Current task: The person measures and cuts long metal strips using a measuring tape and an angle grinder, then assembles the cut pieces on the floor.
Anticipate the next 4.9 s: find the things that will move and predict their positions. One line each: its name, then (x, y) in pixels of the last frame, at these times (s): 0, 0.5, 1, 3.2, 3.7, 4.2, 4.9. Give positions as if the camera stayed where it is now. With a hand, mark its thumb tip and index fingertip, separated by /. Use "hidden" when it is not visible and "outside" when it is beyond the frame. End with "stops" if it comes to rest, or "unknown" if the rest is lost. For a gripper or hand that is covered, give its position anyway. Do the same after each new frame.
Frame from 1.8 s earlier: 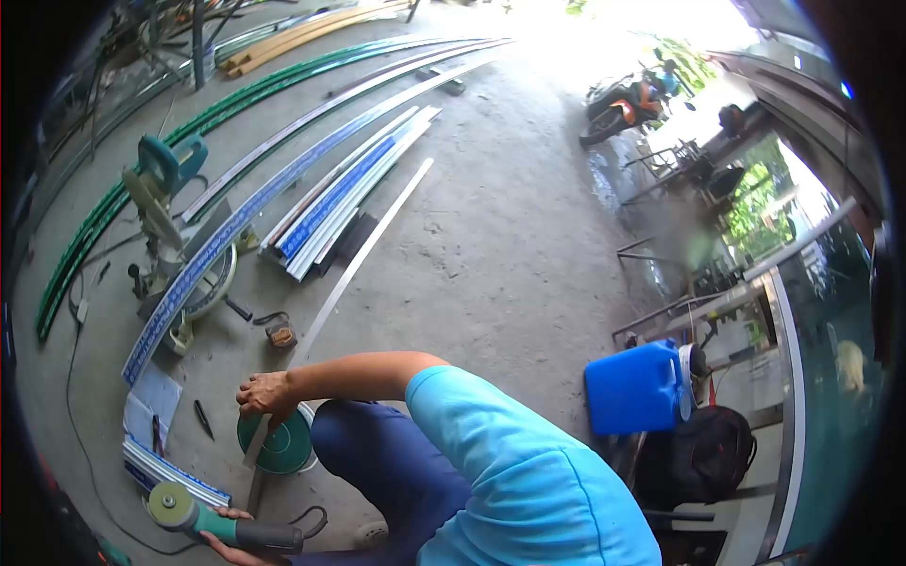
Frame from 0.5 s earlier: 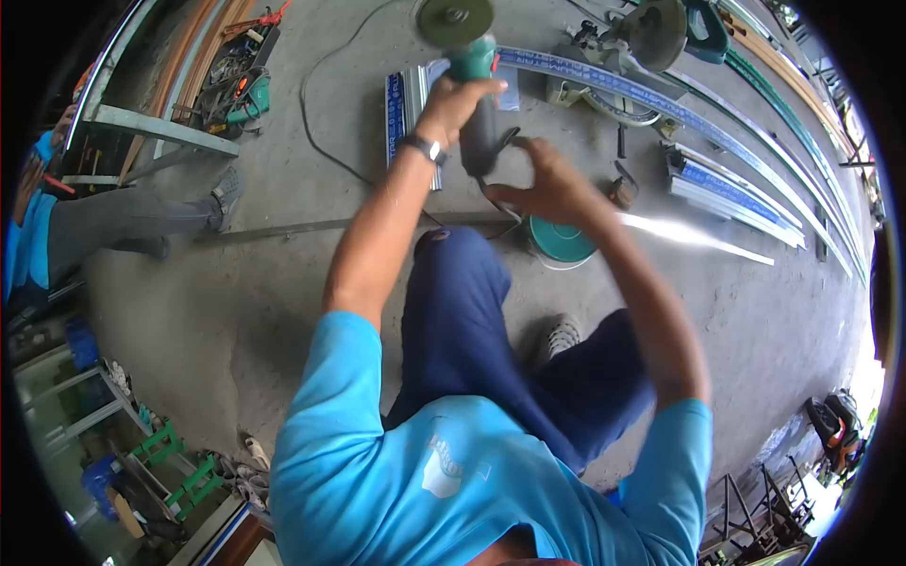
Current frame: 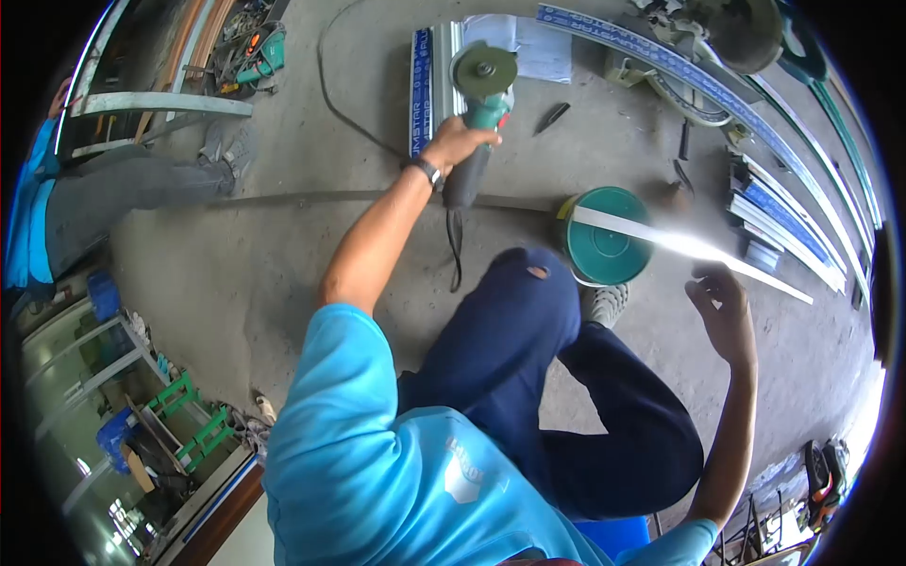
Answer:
green angle grinder: (480, 116) (345, 265) (355, 301) (393, 333) stops
mottled gray metal strip: (347, 197) (347, 197) (347, 197) (818, 332) (788, 328) (665, 316) (605, 282)
left hand: (496, 140)/(492, 136) (368, 264)/(363, 266) (375, 300)/(359, 305) (545, 210)/(545, 195) (677, 232)/(674, 217) (625, 308)/(625, 281) (582, 277)/(551, 261)

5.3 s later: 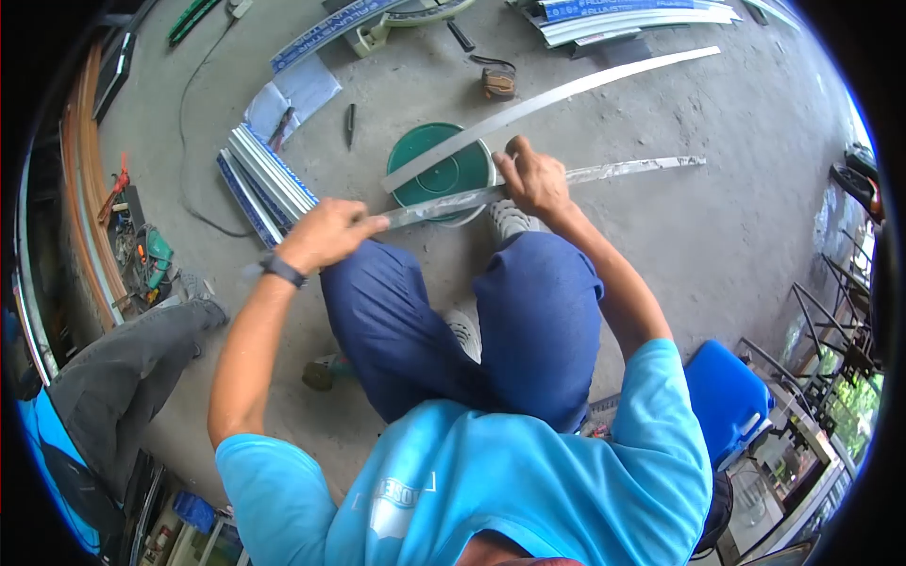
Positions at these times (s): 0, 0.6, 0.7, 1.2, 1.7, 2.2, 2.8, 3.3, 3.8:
mottled gray metal strip: (460, 201) (464, 194) (468, 193) (481, 189) (495, 194) (537, 184) (540, 178) (508, 215) (489, 209)
left hand: (381, 226)/(354, 233) (361, 248)/(342, 240) (364, 252)/(347, 245) (330, 240)/(321, 223) (351, 264)/(332, 268) (332, 263)/(312, 275) (321, 280)/(302, 286) (283, 303)/(263, 279) (280, 289)/(259, 279)
right hand: (498, 156)/(514, 154) (478, 152)/(480, 153) (478, 152)/(481, 151) (577, 185)/(592, 145) (499, 160)/(514, 141) (565, 145)/(574, 118) (587, 131)/(604, 125) (665, 190)/(684, 188) (614, 173)/(642, 134)

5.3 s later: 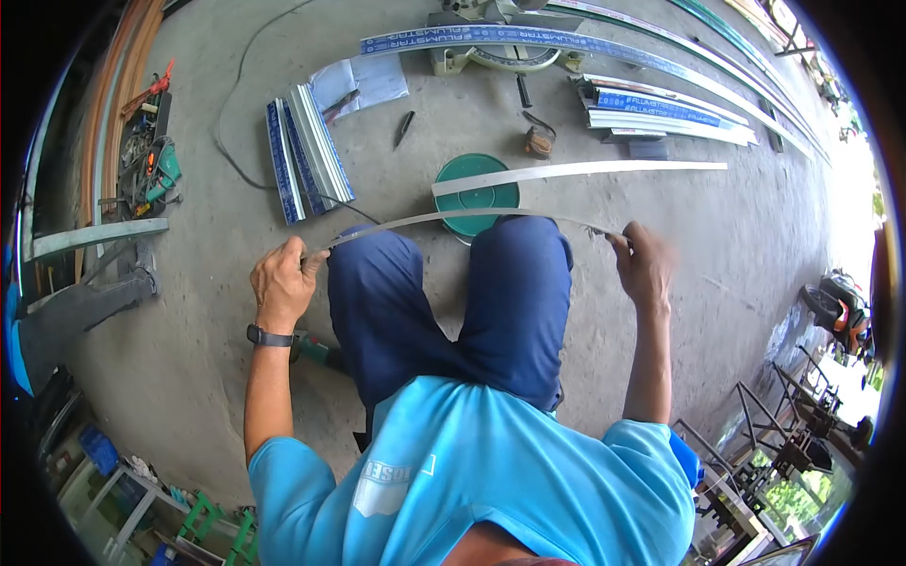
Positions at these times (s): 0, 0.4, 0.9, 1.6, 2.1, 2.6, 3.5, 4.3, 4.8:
plain silver metal strip: (580, 168) (580, 168) (580, 168) (580, 168) (580, 168) (580, 168) (604, 170) (610, 157) (562, 178)
mottled gray metal strip: (488, 211) (525, 194) (506, 212) (579, 203) (553, 204) (591, 169) (608, 167) (618, 154) (572, 177)
left hand: (328, 251)/(298, 258) (333, 222)/(302, 220) (359, 224)/(342, 214) (416, 205)/(393, 188) (237, 206)/(216, 199) (414, 189)/(393, 180) (545, 185)/(546, 168) (535, 168)/(534, 155) (408, 217)/(401, 207)
right hand: (607, 236)/(632, 250) (631, 206)/(658, 212) (661, 221)/(679, 227) (654, 219)/(673, 216) (696, 235)/(704, 233) (690, 187)/(690, 179) (647, 161)/(648, 159) (666, 161)/(642, 148) (621, 178)/(603, 163)

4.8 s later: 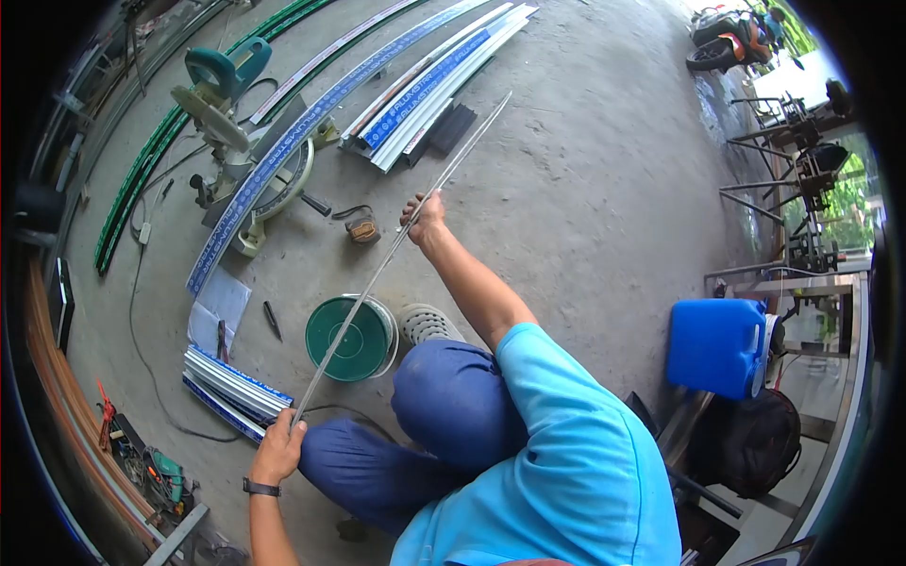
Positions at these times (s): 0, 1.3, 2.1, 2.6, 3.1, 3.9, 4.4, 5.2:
plain silver metal strip: (392, 252) (351, 338) (356, 324) (354, 320) (314, 245) (301, 331) (298, 373) (446, 269)
mottled gray metal strip: (389, 252) (351, 346) (355, 325) (354, 321) (319, 244) (304, 326) (300, 366) (444, 269)
left hand: (303, 424)/(296, 416) (284, 443)/(283, 434) (275, 463)/(275, 452) (278, 456)/(268, 455) (264, 429)/(241, 418) (174, 509)/(137, 533) (258, 402)/(248, 396) (290, 413)/(283, 401)
right hand: (441, 188)/(415, 195) (458, 178)/(448, 177) (455, 175)/(454, 174) (441, 205)/(447, 200) (451, 11)/outside (218, 233)/(250, 233) (388, 310)/(421, 311) (396, 321)/(412, 308)

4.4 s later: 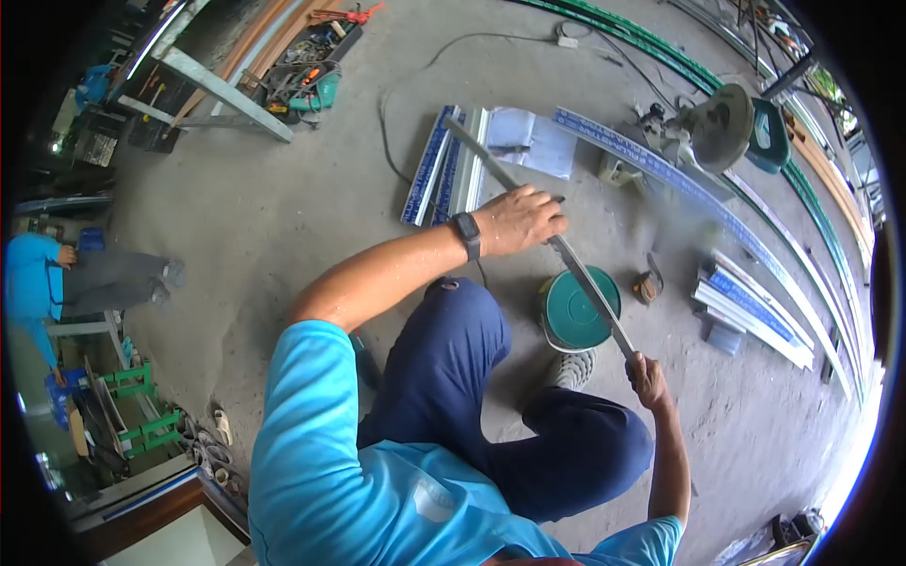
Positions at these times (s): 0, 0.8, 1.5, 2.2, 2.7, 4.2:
plain silver metal strip: (587, 283) (655, 383) (644, 369) (645, 370) (645, 370) (604, 319)
mottled gray metal strip: (583, 279) (655, 381) (643, 367) (643, 368) (644, 368) (600, 316)
left hand: (546, 238)/(553, 227) (518, 265)/(530, 256) (517, 271)/(527, 259) (520, 272)/(532, 260) (514, 270)/(533, 260) (551, 288)/(554, 275)
right hand: (639, 353)/(633, 377) (619, 355)/(621, 362) (665, 393)/(668, 388) (665, 392)/(668, 388) (664, 391)/(667, 389) (617, 327)/(640, 285)

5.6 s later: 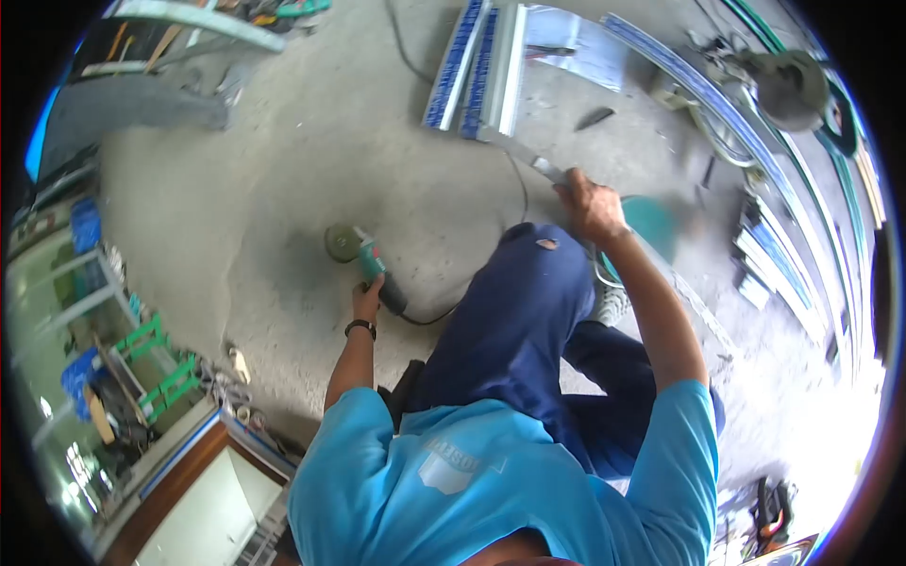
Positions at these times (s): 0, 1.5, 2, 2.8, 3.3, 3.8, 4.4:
green angle grinder: (368, 263) (443, 172) (464, 177) (494, 179) (502, 179) (509, 173) (513, 172)
plain silver metal strip: (644, 248) (655, 255) (658, 260) (661, 262) (669, 269) (676, 276) (678, 279)
mottled gray metal strip: (644, 248) (655, 255) (658, 260) (661, 262) (669, 269) (676, 276) (678, 279)
left hand: (380, 275)/(369, 280) (413, 165)/(453, 161) (425, 162)/(472, 165) (494, 161)/(497, 175) (505, 165)/(502, 177) (510, 157)/(506, 171) (513, 154)/(508, 173)

